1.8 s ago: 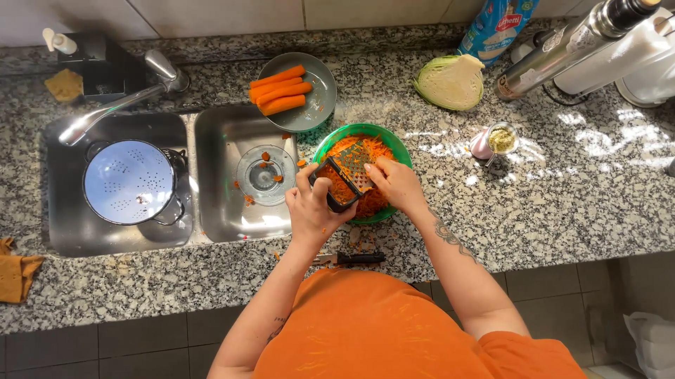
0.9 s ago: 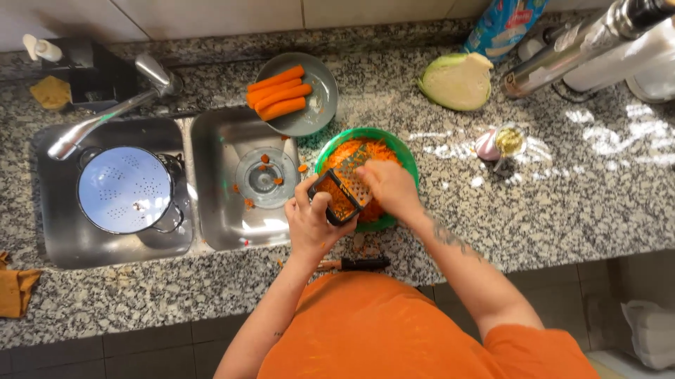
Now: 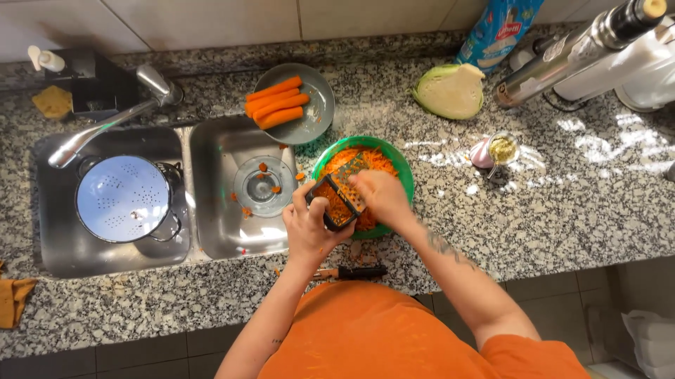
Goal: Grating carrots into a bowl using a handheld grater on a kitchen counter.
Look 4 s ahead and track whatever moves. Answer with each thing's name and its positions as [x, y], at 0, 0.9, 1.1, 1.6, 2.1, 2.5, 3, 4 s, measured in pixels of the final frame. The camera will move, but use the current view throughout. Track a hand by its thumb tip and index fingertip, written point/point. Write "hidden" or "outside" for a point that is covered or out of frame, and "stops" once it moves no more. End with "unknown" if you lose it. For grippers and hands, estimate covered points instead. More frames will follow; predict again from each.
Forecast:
metal box grater with black handle: [341, 195] [340, 195] [340, 195] [337, 197] [343, 195] [343, 196] [343, 202] [356, 199]
small carrot stub: hidden hidden hidden hidden hidden [373, 174] [311, 141] [233, 205]
left hand: [352, 220]/[325, 211] [351, 220]/[324, 210] [351, 221]/[325, 211] [350, 221]/[323, 212] [356, 220]/[327, 208] [356, 219]/[327, 209] [355, 221]/[329, 211] [358, 228]/[334, 223]
right hand: [351, 179]/[361, 192] [353, 172]/[367, 185] [347, 175]/[361, 188] [347, 175]/[362, 191] [367, 169]/[365, 171] [361, 188]/[362, 174] [300, 161]/[297, 153] [385, 165]/[367, 146]

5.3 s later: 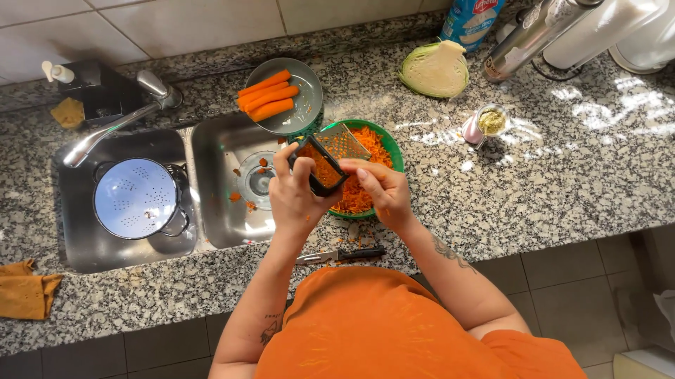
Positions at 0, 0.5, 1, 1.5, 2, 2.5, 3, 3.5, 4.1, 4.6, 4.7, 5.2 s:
metal box grater with black handle: [330, 158] [337, 175] [337, 167] [338, 168] [329, 173] [331, 187] [313, 128] [320, 122] [322, 119] [331, 121] [333, 120] [307, 107]
left hand: [336, 186]/[310, 174] [344, 200]/[320, 188] [345, 196]/[320, 175] [347, 200]/[329, 172] [341, 206]/[315, 175] [336, 224]/[310, 156] [279, 120]/[299, 112] [278, 114]/[316, 114] [280, 102]/[312, 104] [340, 141]/[286, 109] [325, 146]/[289, 107] [285, 96]/[299, 119]
right hand: [360, 170]/[343, 164] [361, 151]/[343, 143] [381, 155]/[361, 140] [344, 164]/[342, 137] [376, 183]/[337, 142] [341, 204]/[343, 141] [371, 172]/[381, 116] [318, 164]/[321, 169] [356, 164]/[335, 153] [371, 157]/[367, 165] [378, 156]/[371, 160] [368, 188]/[367, 182]

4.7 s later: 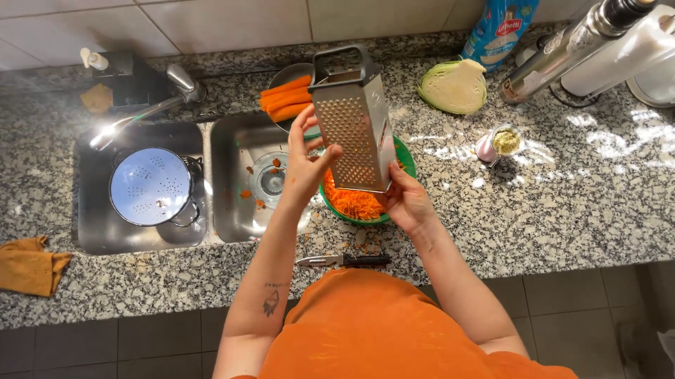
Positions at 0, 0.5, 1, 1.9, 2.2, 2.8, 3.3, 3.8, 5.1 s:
metal box grater with black handle: [353, 124] [328, 111] [345, 113] [341, 108] [326, 93] [318, 115] [355, 175] [341, 185] [353, 187]
peeled carrot: [285, 95] [285, 95] [285, 95] [285, 95] [285, 95] [285, 95] [285, 95] [285, 95] [391, 163]
left hand: [345, 148]/[312, 108] [309, 97]/[318, 121] [335, 94]/[334, 118] [331, 90]/[328, 115] [317, 84]/[304, 104] [324, 136]/[295, 112] [332, 195]/[333, 131] [346, 222]/[332, 208] [355, 220]/[340, 205]
right hand: [393, 163]/[385, 167] [381, 193]/[380, 188] [345, 147]/[349, 155] [359, 176]/[367, 178] [389, 191]/[371, 180] [390, 193]/[377, 180] [366, 202]/[376, 149] [368, 150]/[369, 139] [397, 167]/[403, 159]

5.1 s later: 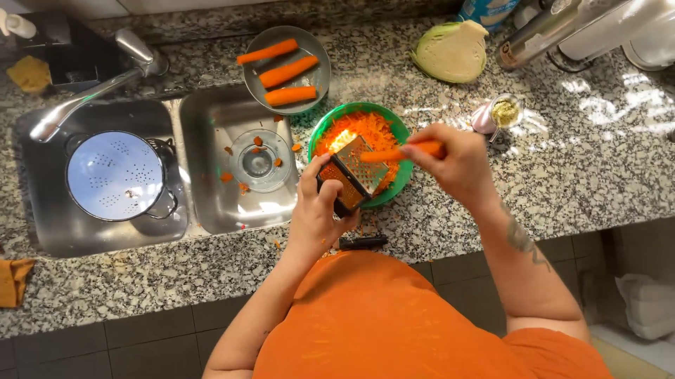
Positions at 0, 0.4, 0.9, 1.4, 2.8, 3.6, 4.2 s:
peeled carrot: [399, 154] [376, 176] [376, 157] [378, 160] [374, 165] [380, 167] [367, 171]
right hand: [399, 152]/[405, 143] [364, 153]/[382, 164] [357, 155]/[376, 155] [358, 156]/[378, 164] [361, 156]/[377, 161] [381, 142]/[399, 165] [368, 150]/[384, 172]

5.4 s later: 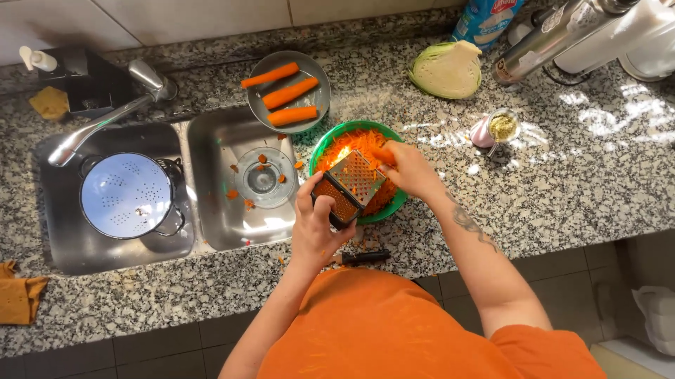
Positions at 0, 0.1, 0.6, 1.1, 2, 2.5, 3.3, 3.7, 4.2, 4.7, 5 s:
metal box grater with black handle: [347, 187] [346, 189] [345, 191] [345, 188] [343, 186] [343, 191] [344, 189] [341, 190] [340, 188] [334, 193] [335, 194]
peeled carrot: [383, 157] [372, 165] [344, 137] [377, 166] [360, 176] [364, 177] [368, 176] [354, 176] [346, 171] [348, 164] [343, 164]
right hand: [383, 168]/[382, 158] [381, 173]/[376, 168] [332, 152]/[340, 146] [372, 160]/[377, 160] [352, 169]/[366, 171] [362, 163]/[373, 167] [360, 165]/[374, 168] [354, 156]/[361, 160] [337, 161]/[345, 153] stops

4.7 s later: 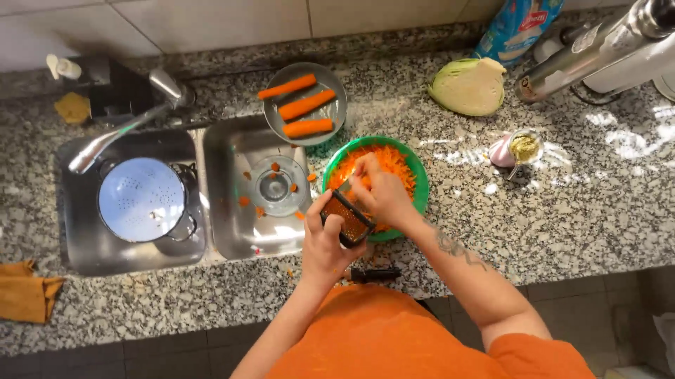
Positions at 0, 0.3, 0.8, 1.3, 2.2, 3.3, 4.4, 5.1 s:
peeled carrot: [363, 183] [358, 183] [364, 184] [365, 189] [368, 199] [376, 201] hidden hidden
right hand: [349, 182]/[358, 175] [349, 182]/[356, 173] [349, 183]/[359, 175] [353, 192]/[367, 192] [364, 188]/[367, 179] [376, 200]/[378, 195] [364, 192]/[377, 193] [362, 183]/[381, 191]

